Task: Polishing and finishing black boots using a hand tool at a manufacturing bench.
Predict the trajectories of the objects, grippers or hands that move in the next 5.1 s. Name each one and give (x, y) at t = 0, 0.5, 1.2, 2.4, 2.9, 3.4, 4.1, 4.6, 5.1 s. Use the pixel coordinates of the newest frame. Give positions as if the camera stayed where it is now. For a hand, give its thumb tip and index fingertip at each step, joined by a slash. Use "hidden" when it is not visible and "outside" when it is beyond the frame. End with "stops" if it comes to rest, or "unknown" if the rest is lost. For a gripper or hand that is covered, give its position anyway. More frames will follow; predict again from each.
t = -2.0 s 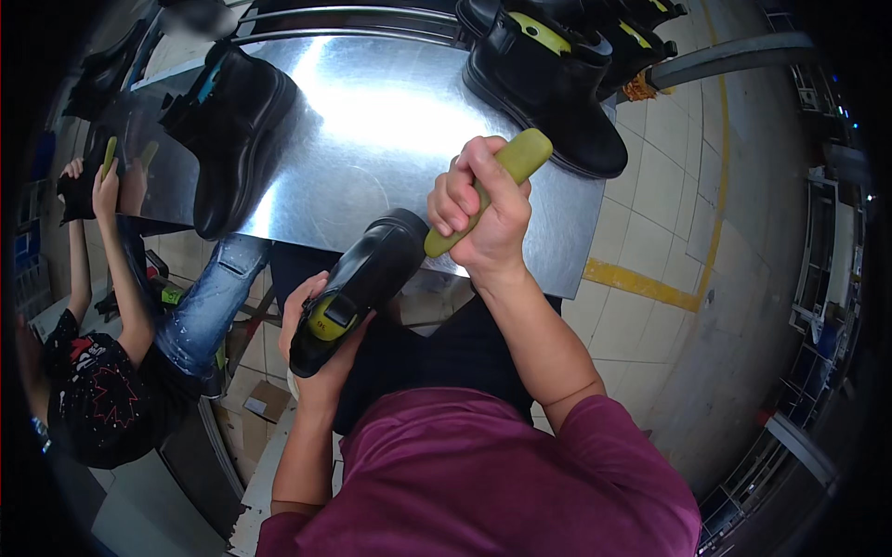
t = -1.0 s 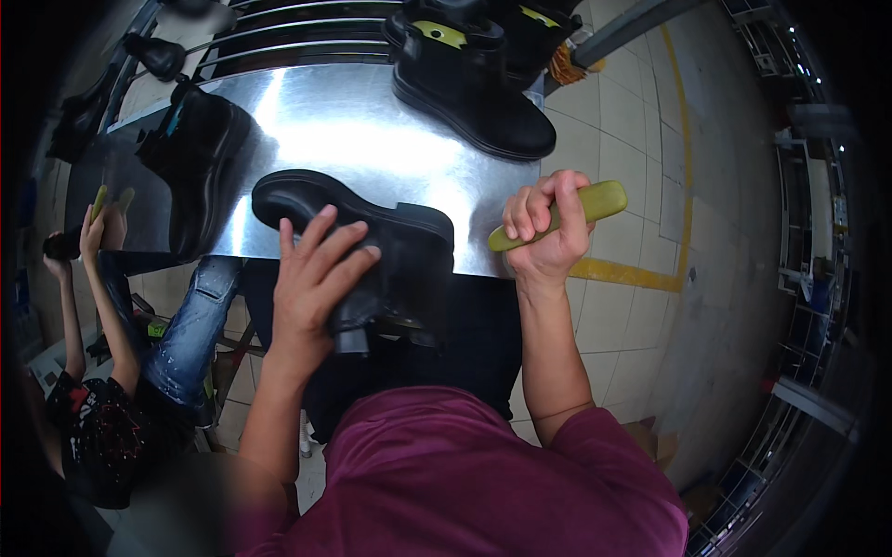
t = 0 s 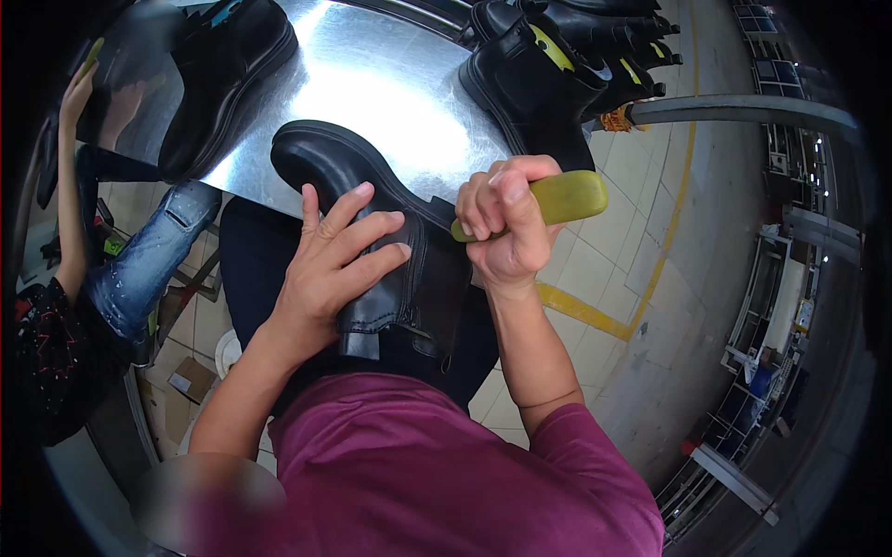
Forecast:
black ankle boot with yellow-green last: (383, 244) (398, 245) (381, 241) (383, 235) (373, 236) (371, 240) (383, 244) (367, 252) (381, 247)
olive-green hand polishing tool: (532, 205) (569, 223) (434, 137) (423, 85) (385, 61) (339, 44) (405, 69) (301, 51) (443, 123)
left hand: (371, 275)/(398, 253) (372, 268)/(391, 241) (386, 289)/(410, 266) (305, 111)/(325, 130) (307, 114)/(330, 132) (294, 120)/(326, 131) (288, 119)/(326, 131) (275, 129)/(328, 122) (286, 116)/(325, 128)
right hand: (509, 179)/(507, 182) (583, 190)/(562, 198) (384, 116)/(400, 131) (399, 34)/(407, 59) (351, 22)/(365, 43) (299, 17)/(311, 33) (372, 23)/(370, 50) (255, 38)/(265, 59) (424, 65)/(420, 90)

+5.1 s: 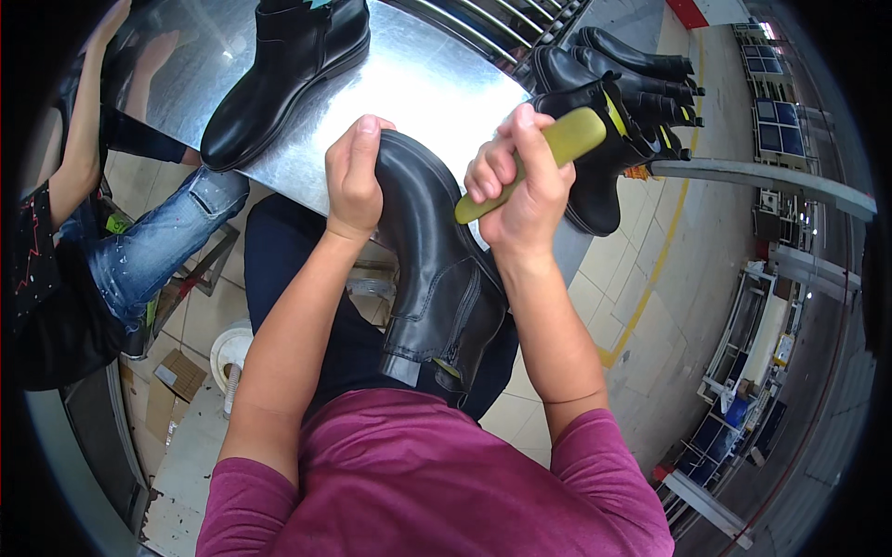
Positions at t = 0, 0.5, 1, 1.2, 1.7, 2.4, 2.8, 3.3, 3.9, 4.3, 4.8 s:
black ankle boot with yellow-green last: (439, 265) (440, 268) (432, 283) (434, 265) (453, 238) (389, 121) (380, 119) (381, 125) (392, 122) (453, 145) (371, 146)
olive-green hand polishing tool: (532, 164) (494, 100) (434, 56) (610, 183) (509, 318) (464, 111) (528, 200) (533, 204) (522, 200) (524, 229) (540, 229)
left hand: (363, 118)/(393, 138) (363, 126)/(394, 142) (341, 122)/(390, 107) (367, 122)/(387, 145) (395, 141)/(404, 130) (457, 258)/(475, 240) (448, 215)/(472, 142) (453, 213)/(473, 153) (466, 237)/(465, 208) (420, 194)/(370, 102) (369, 126)/(370, 96)
right hand: (530, 109)/(513, 128) (461, 49)/(453, 77) (392, 20)/(387, 45) (596, 141)/(581, 143) (548, 292)/(525, 251) (465, 91)/(439, 123) (559, 169)/(532, 168) (549, 166)/(534, 173) (526, 160)/(518, 170) (537, 190)/(523, 198) (553, 191)/(534, 193)

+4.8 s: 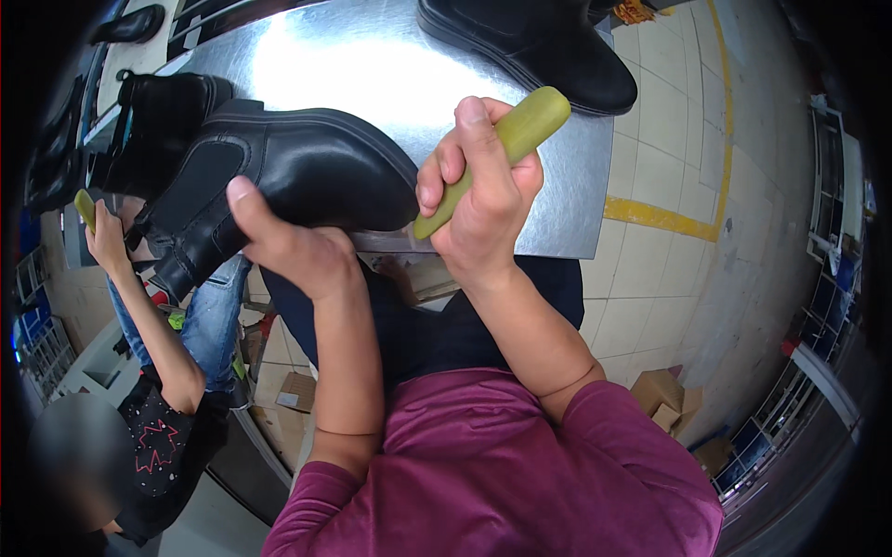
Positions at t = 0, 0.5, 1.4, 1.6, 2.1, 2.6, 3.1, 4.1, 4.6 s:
black ankle boot with yellow-green last: (272, 181) (273, 176) (286, 163) (287, 157) (345, 287) (396, 233) (404, 228) (407, 216) (404, 228)
olive-green hand polishing tool: (492, 162) (460, 133) (275, 12) (227, 65) (462, 238) (541, 241) stops
left hand: (238, 182)/(240, 142) (282, 180)/(248, 164) (299, 174)/(277, 162) (292, 159)/(275, 148) (359, 338)/(302, 296) (354, 289)/(373, 265) (375, 280)/(403, 265) stops
right hand: (478, 106)/(463, 119) (422, 88)/(428, 94) (229, 39)/(258, 35) (194, 104)/(226, 77) (480, 184)/(409, 211) (497, 242)/(487, 189) (504, 241)/(493, 192) stops

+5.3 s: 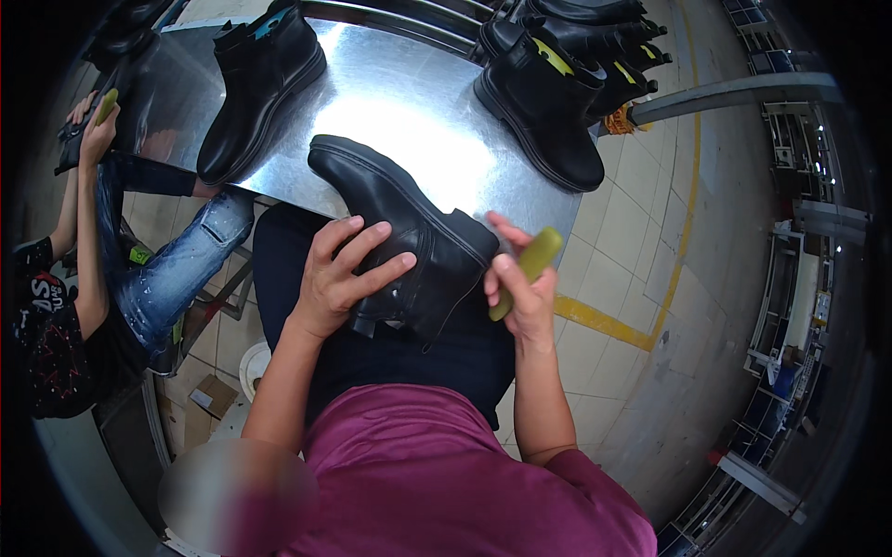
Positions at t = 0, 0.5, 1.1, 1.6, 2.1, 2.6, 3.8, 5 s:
black ankle boot with yellow-green last: (407, 237) (401, 232) (403, 227) (402, 225) (418, 230) (408, 190) outside hidden
olive-green hand polishing tool: (525, 273) (509, 183) (470, 156) (527, 186) (474, 247) (532, 189) (504, 157) (493, 192)
left hand: (383, 271)/(407, 263) (388, 269)/(418, 266) (393, 266)/(421, 261) (388, 262)/(421, 252) (417, 316)/(392, 216) (421, 231)/(382, 171) outside (269, 157)/(217, 110)
right hand: (508, 256)/(506, 225) (492, 142)/(478, 152) (433, 128)/(436, 137) (492, 171)/(493, 167) (442, 250)/(435, 248) (509, 190)/(516, 179) (496, 153)/(510, 141) (495, 187)/(501, 173)

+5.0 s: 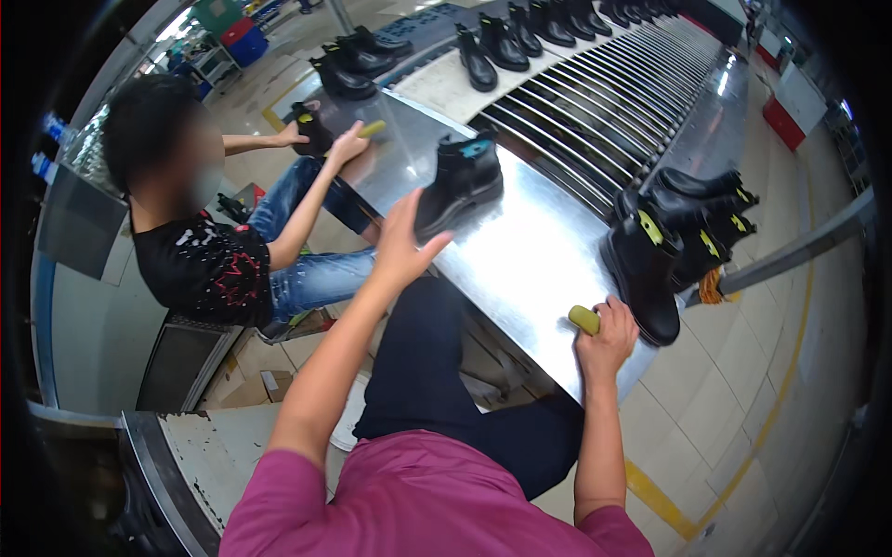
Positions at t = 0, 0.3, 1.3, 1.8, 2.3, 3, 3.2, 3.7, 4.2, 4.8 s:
olive-green hand polishing tool: (588, 323) (599, 320) (612, 258) (586, 191) (582, 209) (583, 231) (582, 235) (583, 256) (577, 188) (590, 236)
black ankle boot with teal last: (460, 184) (467, 192) (516, 270) (517, 265) (516, 264) (513, 259) (513, 259) (515, 258) (516, 257) (516, 271)
left hand: (444, 239)/(421, 190) (491, 199)/(471, 184) (505, 257)/(511, 272) (508, 261)/(513, 271) (518, 265)/(520, 268) (513, 267)/(517, 264) (512, 265)/(515, 262) (511, 262)/(516, 260) (513, 263)/(517, 262) (519, 269)/(523, 264)
right hand: (592, 320)/(598, 309) (599, 320)/(606, 311) (605, 227)/(607, 220) (572, 163)/(576, 168) (582, 180)/(572, 198) (596, 209)/(580, 224) (596, 214)/(579, 229) (591, 233)/(582, 249) (565, 163)/(570, 179) (585, 212)/(582, 229)

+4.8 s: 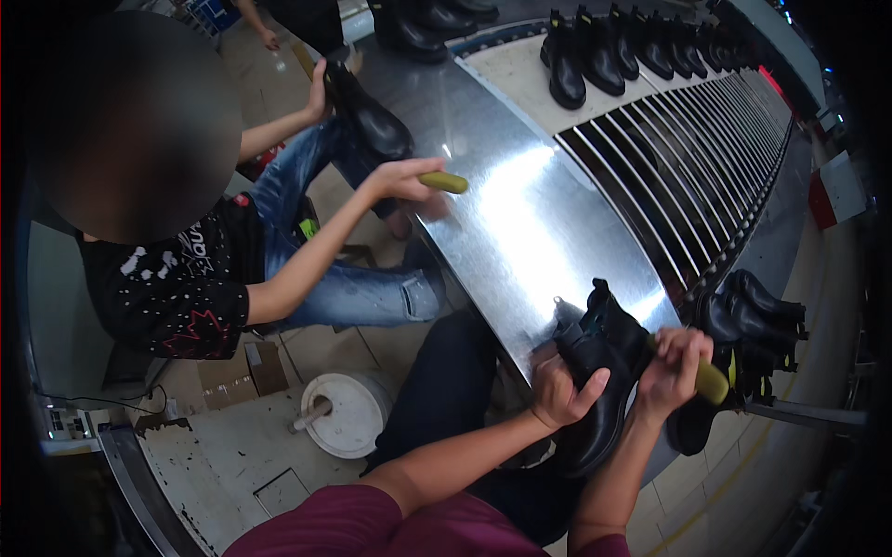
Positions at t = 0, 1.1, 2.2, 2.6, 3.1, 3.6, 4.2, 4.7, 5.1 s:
olive-green hand polishing tool: (690, 368) (477, 507) (654, 463) (651, 477) (659, 472) (657, 469) outside (661, 438) (643, 433)
black ankle boot with teal last: (599, 369) (611, 362) (605, 360) (617, 361) (606, 355) stops
left hand: (605, 371)/(605, 360) (612, 351)/(601, 348) (602, 345)/(591, 351) (603, 342)/(591, 349) (605, 346)/(597, 342) (606, 347)/(596, 344) (601, 338)/(587, 344) (605, 346)/(595, 341) (604, 345)/(595, 340)
right hand: (697, 341)/(684, 354) (469, 489)/(482, 496) (660, 441)/(673, 439) (663, 473)/(675, 450) (687, 481)/(675, 448) (680, 462)/(668, 450) outside (690, 427)/(668, 431) (664, 423)/(647, 427)

